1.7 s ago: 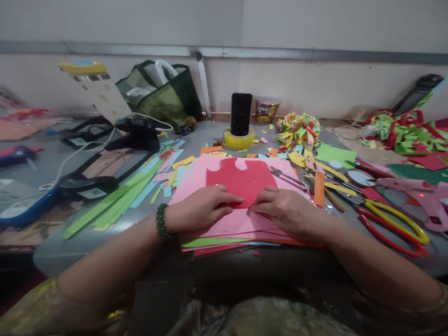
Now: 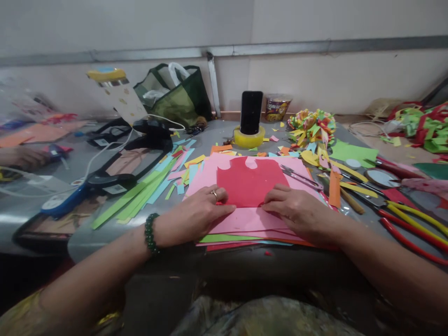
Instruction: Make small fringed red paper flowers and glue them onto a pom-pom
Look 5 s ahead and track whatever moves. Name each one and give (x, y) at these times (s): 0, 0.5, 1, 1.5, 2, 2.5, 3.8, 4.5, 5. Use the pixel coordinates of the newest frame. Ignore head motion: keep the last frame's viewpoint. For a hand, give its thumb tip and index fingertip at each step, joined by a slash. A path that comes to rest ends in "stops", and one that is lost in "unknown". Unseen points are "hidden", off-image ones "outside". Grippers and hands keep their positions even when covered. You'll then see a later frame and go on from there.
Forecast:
left hand: (226, 212)/(231, 216) (250, 246)/(243, 208) (234, 254)/(226, 209) (246, 262)/(239, 206) (245, 260)/(237, 207) (218, 209)/(223, 216) (216, 209)/(227, 211) (214, 209)/(227, 207) (246, 247)/(238, 210)
right hand: (273, 207)/(259, 215) (270, 214)/(257, 213) (282, 210)/(262, 207) (267, 214)/(248, 208) (285, 215)/(268, 213) (280, 219)/(265, 214) (229, 287)/(228, 232) (315, 218)/(309, 213) (257, 238)/(257, 215)

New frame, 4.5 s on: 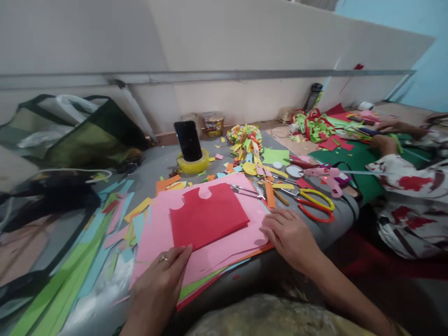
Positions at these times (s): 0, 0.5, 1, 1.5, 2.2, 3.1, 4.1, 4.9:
yellow paper strip: (283, 186) (283, 186) (283, 186) (283, 186) (283, 186) hidden hidden (288, 177)
left hand: (177, 259)/(192, 246) (219, 276)/(202, 245) (217, 273)/(198, 246) (208, 275)/(194, 246) (232, 260)/(226, 232) (231, 259)/(227, 233) (232, 261)/(228, 232) (234, 261)/(228, 232)
right hand: (262, 228)/(259, 222) (225, 265)/(222, 242) (247, 239)/(244, 230) (277, 205)/(273, 206) (290, 197)/(288, 199) (267, 187)/(259, 187) (289, 186)/(280, 180) (291, 180)/(285, 176)

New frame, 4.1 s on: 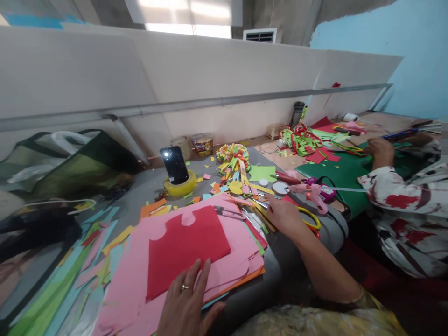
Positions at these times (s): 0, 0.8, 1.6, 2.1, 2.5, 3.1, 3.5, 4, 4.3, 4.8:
slim metal craft knife: hidden hidden hidden hidden hidden hidden (279, 172) (318, 147) (267, 217) (250, 247)
yellow paper strip: hidden (270, 197) (250, 202) (234, 207) stops
left hand: (213, 296)/(209, 262) (215, 296)/(210, 262) (215, 296)/(211, 261) (213, 294)/(211, 261) (217, 290)/(214, 261) (226, 300)/(215, 259) (225, 296)/(216, 260) (224, 290)/(217, 258) (228, 293)/(219, 256) (239, 300)/(227, 254)
right hand: (272, 206)/(265, 199) (274, 200)/(268, 196) (259, 203)/(258, 207) (235, 207)/(238, 202) (288, 208)/(282, 210) (279, 196)/(276, 203) (286, 188)/(288, 190) (308, 171)/(308, 171) (279, 229)/(271, 222) (267, 246)/(257, 243)

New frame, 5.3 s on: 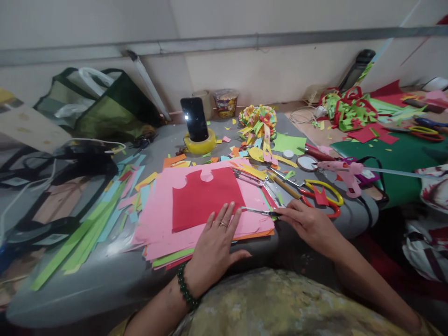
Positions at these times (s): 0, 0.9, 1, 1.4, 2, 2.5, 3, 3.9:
slim metal craft knife: (265, 213) (262, 215) (262, 214) (259, 217) (256, 216) (252, 218) (245, 221) (234, 225)
left hand: (247, 252)/(241, 209) (247, 257)/(239, 211) (244, 260)/(235, 212) (242, 262)/(232, 214) (249, 268)/(236, 216) (237, 264)/(225, 216) (229, 264)/(216, 216) (220, 260)/(206, 219)
right hand: (280, 215)/(271, 210) (275, 216)/(266, 213) (275, 216)/(266, 212) (273, 217)/(263, 215) (271, 216)/(260, 215) (266, 219)/(256, 219) (259, 219)/(249, 219) (249, 223)/(238, 224)

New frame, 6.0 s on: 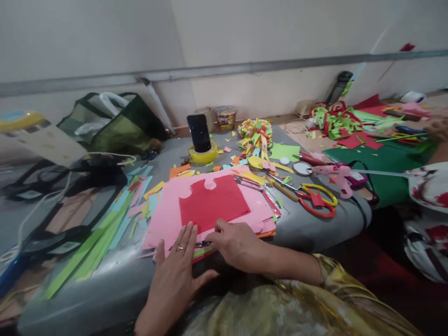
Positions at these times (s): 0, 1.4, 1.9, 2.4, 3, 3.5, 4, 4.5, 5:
slim metal craft knife: (204, 245) (304, 208) stops
narrow red paper strip: hidden (220, 224) (217, 228) (213, 227) (243, 176) (236, 179) stops
left hand: (210, 265)/(200, 226) (201, 234)/(201, 241) (202, 233)/(200, 219) (202, 236)/(199, 220) (200, 235)/(202, 222) (196, 232)/(203, 228) (209, 234)/(205, 232) (205, 229)/(208, 233) (216, 223)/(217, 227)
right hand: (218, 241)/(210, 242) (237, 218)/(232, 211) (234, 211)/(234, 209) (231, 220)/(232, 219) (253, 181)/(254, 187) (242, 194)/(241, 192) (235, 222)/(231, 224) (232, 220)/(231, 223) (222, 220)/(223, 223)

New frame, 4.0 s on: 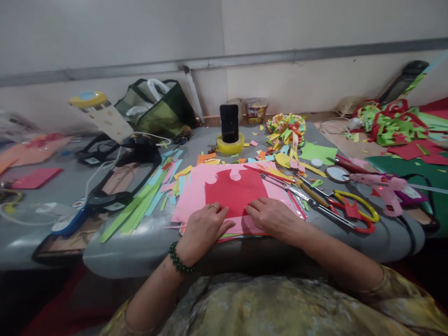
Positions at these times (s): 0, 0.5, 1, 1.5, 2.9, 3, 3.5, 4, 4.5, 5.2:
left hand: (229, 220)/(226, 217) (226, 215)/(228, 219) (237, 212)/(237, 216) (230, 211)/(231, 217) (217, 212)/(210, 220) (217, 212)/(210, 220) (212, 211)/(207, 219) (223, 219)/(239, 210) (240, 249)/(237, 209) (258, 258)/(246, 211)
right hand: (255, 214)/(251, 215) (253, 212)/(250, 214) (243, 210)/(243, 213) (245, 210)/(247, 214) (248, 209)/(249, 213) stops

